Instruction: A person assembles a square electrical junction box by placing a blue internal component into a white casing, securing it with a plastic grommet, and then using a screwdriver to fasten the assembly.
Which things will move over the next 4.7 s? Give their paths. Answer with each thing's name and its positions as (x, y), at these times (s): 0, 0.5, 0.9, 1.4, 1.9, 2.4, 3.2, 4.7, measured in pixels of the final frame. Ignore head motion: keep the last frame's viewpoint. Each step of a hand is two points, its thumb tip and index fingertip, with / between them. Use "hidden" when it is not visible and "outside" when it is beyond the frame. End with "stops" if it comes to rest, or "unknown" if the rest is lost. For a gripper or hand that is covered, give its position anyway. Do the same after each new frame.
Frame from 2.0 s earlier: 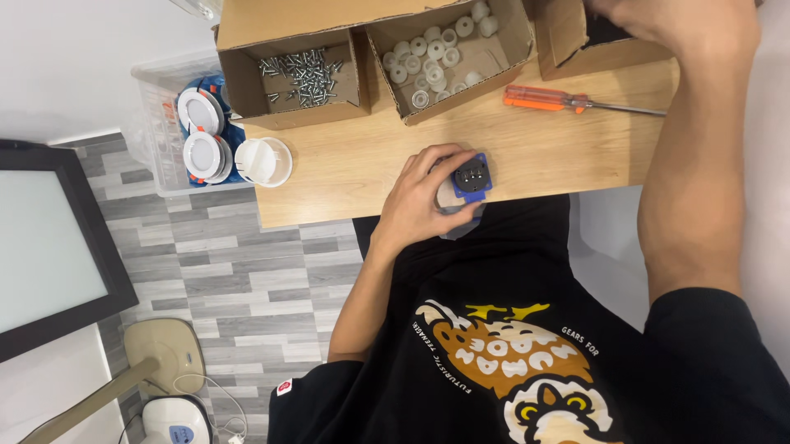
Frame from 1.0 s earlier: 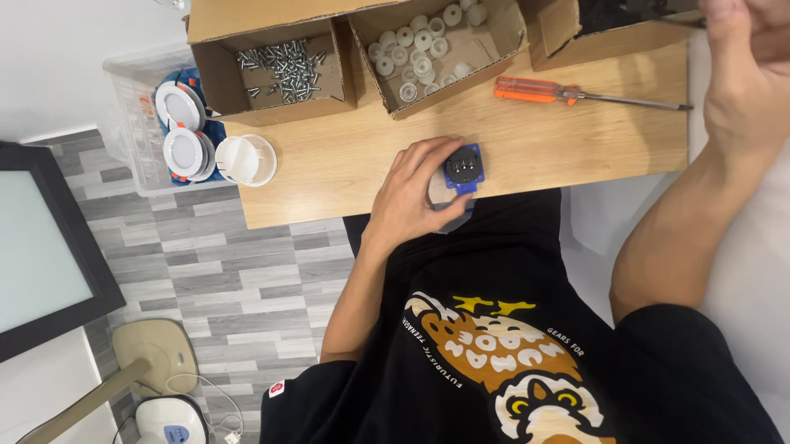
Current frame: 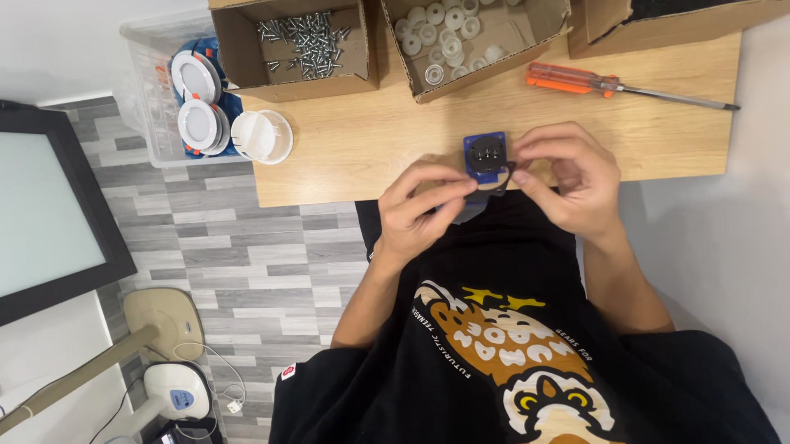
black rubber gasket: (491, 184) (489, 160) (490, 154) (487, 153) (485, 152) (486, 152) (483, 162) (479, 162)
left hand: (471, 188)/(476, 184) (471, 170)/(480, 167) (471, 167)/(482, 169) (470, 165)/(481, 168) (470, 166)/(479, 166) (471, 170)/(476, 168) (472, 186)/(474, 183) (478, 183)/(463, 135)
right hand: (513, 170)/(521, 148) (506, 165)/(501, 164) (505, 161)/(500, 158) (505, 159)/(500, 156) (501, 155)/(499, 153) (503, 161)/(500, 163) (506, 170)/(499, 175) (497, 148)/(495, 136)

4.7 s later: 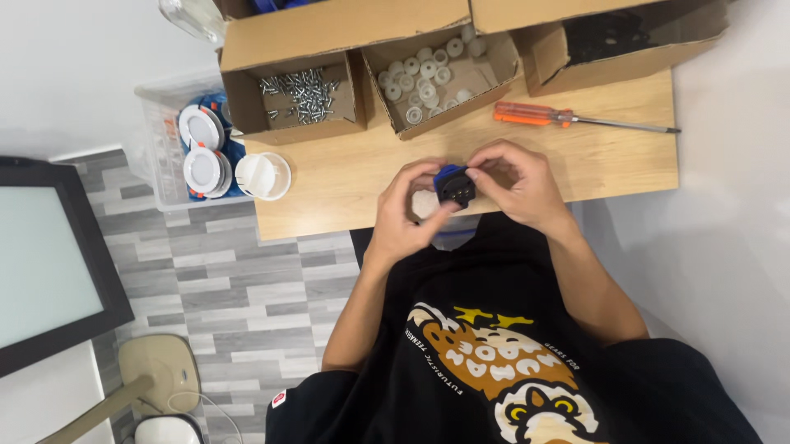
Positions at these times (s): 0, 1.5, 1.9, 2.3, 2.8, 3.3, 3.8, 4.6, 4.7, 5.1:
blue socket insert with black core: (454, 185) (417, 168) (407, 173) (394, 193) (370, 193) (409, 193) (405, 190) (452, 179) stops
black rubber gasket: (456, 186) (416, 166) (406, 171) (393, 191) (372, 190) (413, 190) (409, 182) hidden hidden hidden
white square casing: hidden hidden hidden (488, 156) (443, 182) (452, 179) stops
left hand: (455, 205)/(439, 164) (389, 167)/(392, 166) (383, 167)/(385, 163) (398, 213)/(372, 180) (392, 229)/(350, 176) (394, 190)/(404, 169) (421, 208)/(395, 168) (466, 196)/(447, 167) stops

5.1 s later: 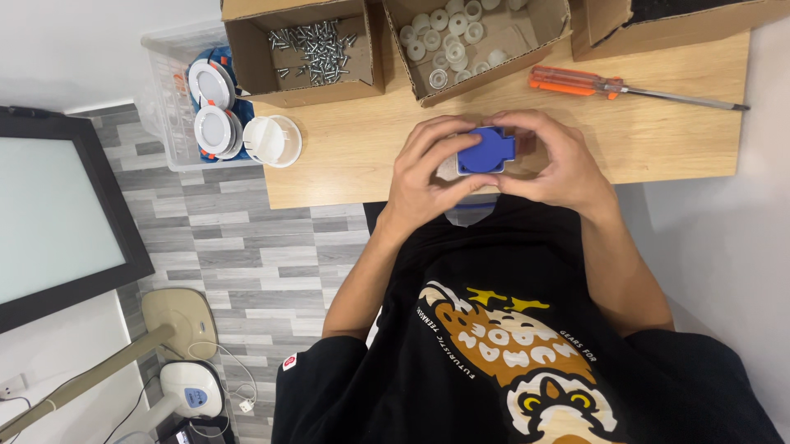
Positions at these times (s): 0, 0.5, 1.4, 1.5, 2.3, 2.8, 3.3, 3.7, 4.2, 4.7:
blue socket insert with black core: (485, 150) (486, 148) (483, 152) (483, 154) (483, 155) (486, 155) (484, 154) (483, 158) (482, 166) (488, 192)
white square casing: (484, 152) (483, 152) (480, 154) (480, 157) (480, 158) (483, 157) (482, 156) (481, 160) (481, 167) (492, 164)
white plastic grommet: hidden hidden hidden hidden hidden (511, 102) (527, 143) (519, 153) (517, 163) (524, 165)
left hand: (498, 177)/(480, 138) (499, 169)/(501, 141) (494, 177)/(496, 142) (492, 178)/(495, 142) (490, 181)/(494, 143) (491, 181)/(491, 137) (485, 176)/(485, 132) (487, 179)/(478, 134) (486, 184)/(474, 142) (487, 200)/(480, 177)
right hand: (483, 179)/(492, 120) (492, 170)/(501, 110) (511, 116)/(507, 99) (494, 93)/(497, 71) (474, 57)/(455, 48) (496, 109)/(490, 92) (526, 156)/(527, 133) (521, 160)/(520, 145) (517, 167)/(518, 153) (521, 168)/(521, 155)

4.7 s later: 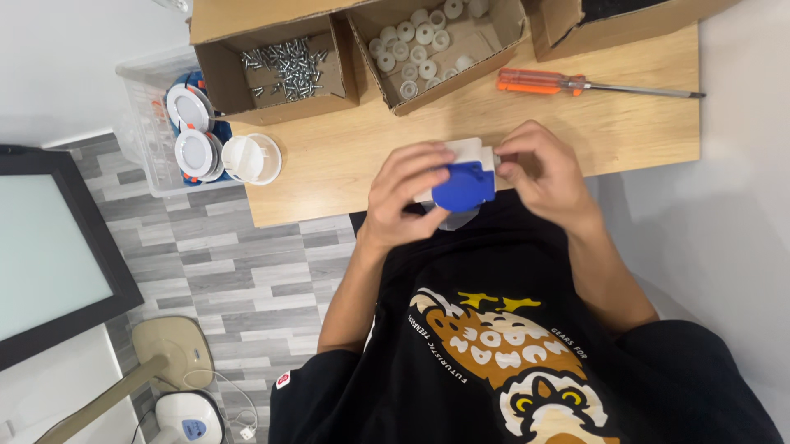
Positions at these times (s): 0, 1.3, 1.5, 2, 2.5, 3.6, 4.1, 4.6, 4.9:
blue socket insert with black core: (463, 187) (474, 208) (497, 209) (467, 220) (494, 221) (455, 170) (454, 171) (446, 168) (444, 163)
white square casing: (464, 160) (480, 190) (478, 176) (468, 189) (476, 193) (450, 172) (449, 173) (442, 169) (440, 165)
white plastic grommet: (497, 160) (505, 195) (503, 193) (499, 187) hidden hidden hidden hidden hidden
orange-handled screwdriver: (594, 85) (594, 85) (594, 85) (594, 85) (594, 85) (636, 79) (346, 62) (292, 55) (294, 58)
left hand: (463, 195)/(454, 173) (476, 225)/(458, 187) (475, 208)/(483, 212) (465, 221)/(456, 204) (468, 237)/(495, 229) (464, 194)/(444, 149) (461, 192)/(442, 151) (458, 190)/(438, 145) (456, 184)/(436, 139)
right hand: (495, 163)/(494, 151) (508, 206)/(500, 188) (507, 162)/(504, 194) (503, 195)/(491, 176) (509, 148)/(506, 192) (692, 86)/(681, 46) (417, 65)/(473, 18) (328, 60)/(313, 36) (329, 61)/(311, 36)

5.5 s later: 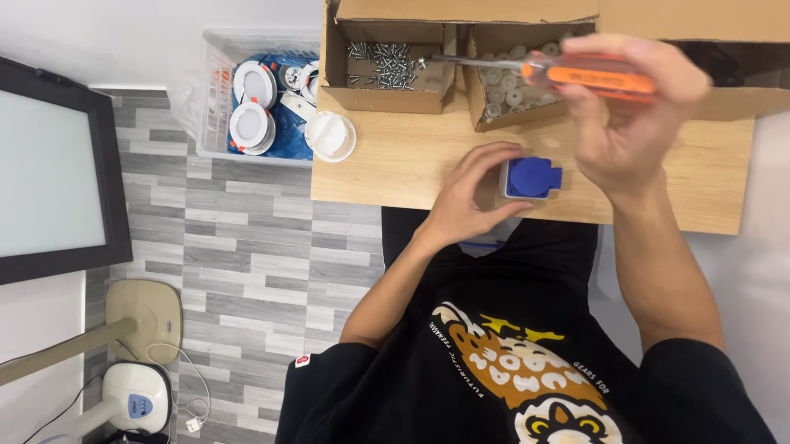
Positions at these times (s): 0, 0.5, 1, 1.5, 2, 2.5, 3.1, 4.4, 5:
white square casing: (526, 180) (528, 184) (528, 184) (528, 184) (528, 184) (530, 184) (534, 185) (523, 196) (523, 197)
orange-handled screwdriver: (523, 67) (644, 160) (650, 184) (659, 192) (662, 195) (692, 188) (679, 181) (627, 173) (629, 176)
small silver screw: (422, 63) (468, 151) (475, 175) (477, 179) (480, 182) (524, 189) (573, 196) (572, 195) (580, 193)
left hand: (530, 205)/(521, 152) (457, 172)/(453, 145) (486, 180)/(486, 166) (487, 185)/(487, 173) (491, 187)/(493, 174) (533, 204)/(532, 168) (537, 203)/(559, 159) (529, 213)/(559, 171) (529, 214)/(560, 172)
right hand: (577, 81)/(633, 50) (773, 182)/(722, 151) (779, 205)/(724, 184) outside/(734, 182) outside/(732, 193) outside/(771, 151) (751, 188)/outside (597, 169)/(680, 102) (626, 196)/(691, 108)

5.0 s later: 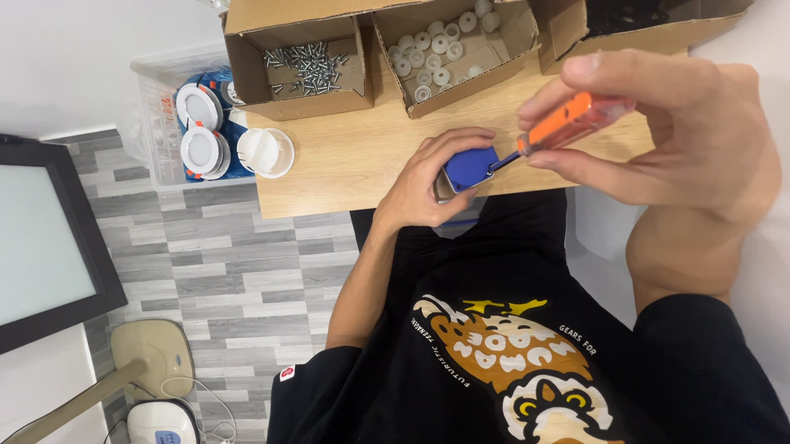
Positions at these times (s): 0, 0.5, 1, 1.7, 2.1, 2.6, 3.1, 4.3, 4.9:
orange-handled screwdriver: (528, 146) (529, 158) (528, 156) (527, 156) (530, 160) (528, 163) (521, 168) (524, 159) (525, 160)
right hand: (540, 163)/(567, 63) (561, 171)/(550, 111) (502, 180)/(559, 112) (521, 179)/(562, 110) (559, 165)/(558, 131) (513, 191)/(560, 130) (554, 183)/(556, 128) (501, 188)/(546, 109) (513, 181)/(549, 123)

